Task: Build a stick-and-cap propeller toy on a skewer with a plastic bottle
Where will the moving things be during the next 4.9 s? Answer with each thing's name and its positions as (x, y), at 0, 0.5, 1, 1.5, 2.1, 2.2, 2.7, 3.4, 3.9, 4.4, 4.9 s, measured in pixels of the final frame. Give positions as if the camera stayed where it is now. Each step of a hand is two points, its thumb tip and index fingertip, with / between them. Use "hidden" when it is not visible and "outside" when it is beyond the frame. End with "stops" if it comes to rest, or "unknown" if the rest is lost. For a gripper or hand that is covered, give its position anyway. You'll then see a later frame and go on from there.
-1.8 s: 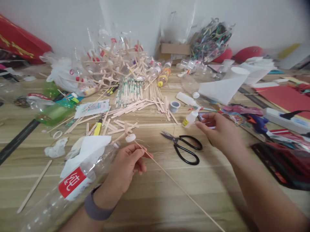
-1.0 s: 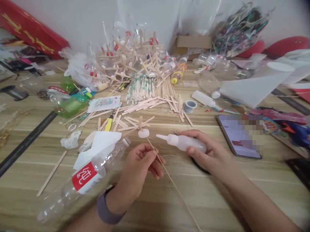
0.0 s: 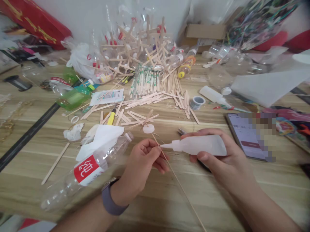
wooden skewer with white cap and stick propeller: (165, 157) (167, 161) (169, 163) (170, 163) (170, 161) stops
white glue bottle with nozzle and yellow label: (200, 146) (202, 148) (198, 151) (200, 148) (207, 149) stops
left hand: (164, 146)/(159, 150) (166, 147)/(163, 152) (168, 151)/(167, 155) (169, 152)/(168, 157) (168, 148)/(166, 155) (168, 148)/(166, 155) (170, 148)/(166, 154) (170, 147)/(167, 153) (170, 149)/(167, 154) (173, 153)/(168, 154) (175, 153)/(168, 154)
right hand: (192, 152)/(196, 137) (190, 150)/(194, 138) (179, 153)/(189, 138) (182, 152)/(191, 139) (188, 151)/(198, 139) (186, 151)/(196, 139) (186, 152)/(196, 139) (184, 152)/(195, 139) (185, 155)/(195, 139) stops

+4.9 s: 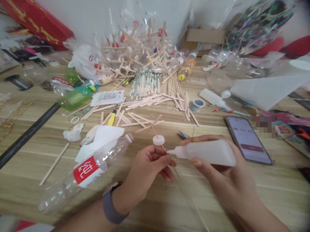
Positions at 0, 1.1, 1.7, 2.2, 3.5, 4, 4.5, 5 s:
white glue bottle with nozzle and yellow label: (206, 152) (206, 154) (208, 155) (212, 155) stops
right hand: (187, 157)/(196, 142) (188, 157)/(195, 144) (188, 160)/(195, 144) stops

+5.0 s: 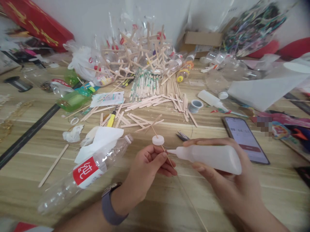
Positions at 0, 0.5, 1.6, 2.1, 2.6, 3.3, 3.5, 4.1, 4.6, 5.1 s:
white glue bottle with nozzle and yellow label: (210, 157) (211, 158) (209, 158) (209, 158) (209, 158) (212, 159) (208, 158) (209, 159) (208, 158) (205, 163)
right hand: (188, 161)/(196, 146) (189, 161)/(199, 144) (186, 162)/(195, 145) (187, 162)/(196, 146) (187, 161)/(195, 145) (189, 163)/(198, 146) (187, 163)/(196, 146) (187, 164)/(195, 147) (187, 162)/(195, 146) (183, 165)/(193, 151)

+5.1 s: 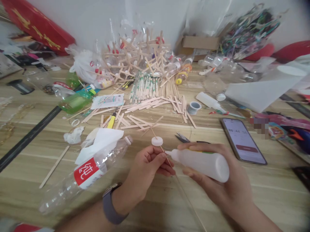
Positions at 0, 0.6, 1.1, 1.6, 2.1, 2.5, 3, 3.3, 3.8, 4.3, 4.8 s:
white glue bottle with nozzle and yellow label: (201, 162) (209, 159) (204, 160) (204, 163) (207, 162) (206, 162) (207, 163) (204, 163) (205, 164) (205, 164) (204, 167)
left hand: (170, 153)/(167, 157) (168, 150)/(165, 155) (168, 150)/(166, 157) (170, 151)/(167, 158) (170, 151)/(166, 157) (169, 151)/(167, 158) (170, 151)/(166, 157) (170, 151)/(167, 157) (170, 151)/(167, 158) (169, 151)/(168, 158) (166, 148)/(167, 160)
right hand: (181, 165)/(190, 151) (187, 161)/(195, 146) (182, 164)/(191, 148) (183, 165)/(191, 151) (187, 165)/(195, 149) (184, 166)/(193, 150) (185, 165)/(194, 149) (183, 166)/(192, 150) (184, 168)/(192, 152) (183, 167)/(192, 151) (181, 170)/(191, 154)

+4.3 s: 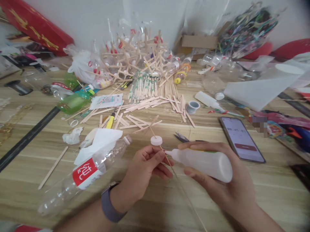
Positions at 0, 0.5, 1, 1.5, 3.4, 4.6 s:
wooden skewer with white cap and stick propeller: (169, 162) (168, 164) (168, 164) (165, 161) (162, 163) (165, 165)
white glue bottle with nozzle and yellow label: (203, 162) (202, 166) (207, 168) (203, 164) (210, 123) (210, 123)
left hand: (168, 150)/(167, 157) (164, 148)/(165, 159) (165, 149)/(165, 159) (166, 149)/(165, 165) (159, 144)/(160, 154) (161, 147)/(161, 161)
right hand: (182, 166)/(190, 150) (180, 169)/(189, 153) (183, 173)/(193, 155) (182, 168)/(189, 150) (215, 126)/(219, 123) (163, 154)/(164, 159)

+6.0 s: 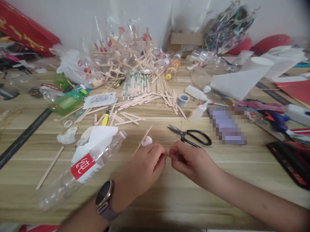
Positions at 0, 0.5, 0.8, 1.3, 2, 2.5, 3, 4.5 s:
wooden skewer with white cap and stick propeller: (168, 155) (171, 159) (174, 164) (166, 147) (164, 124) (173, 150) (166, 147) (167, 149)
white glue bottle with nozzle and yellow label: (198, 113) (198, 113) (198, 113) (198, 113) (198, 113) (196, 113) (202, 124) (201, 145)
left hand: (163, 156)/(168, 158) (164, 158)/(174, 160) (162, 159)/(176, 158) (159, 148)/(165, 150) (170, 135)/(164, 134) (182, 155)/(172, 151) (173, 150)/(166, 149) (173, 149)/(166, 149)
right hand: (175, 157)/(175, 161) (172, 161)/(175, 162) (170, 160)/(174, 161) (172, 150)/(174, 155) (201, 120)/(206, 114) (191, 120)/(194, 115) (208, 124)/(200, 119) (199, 154)/(195, 138)

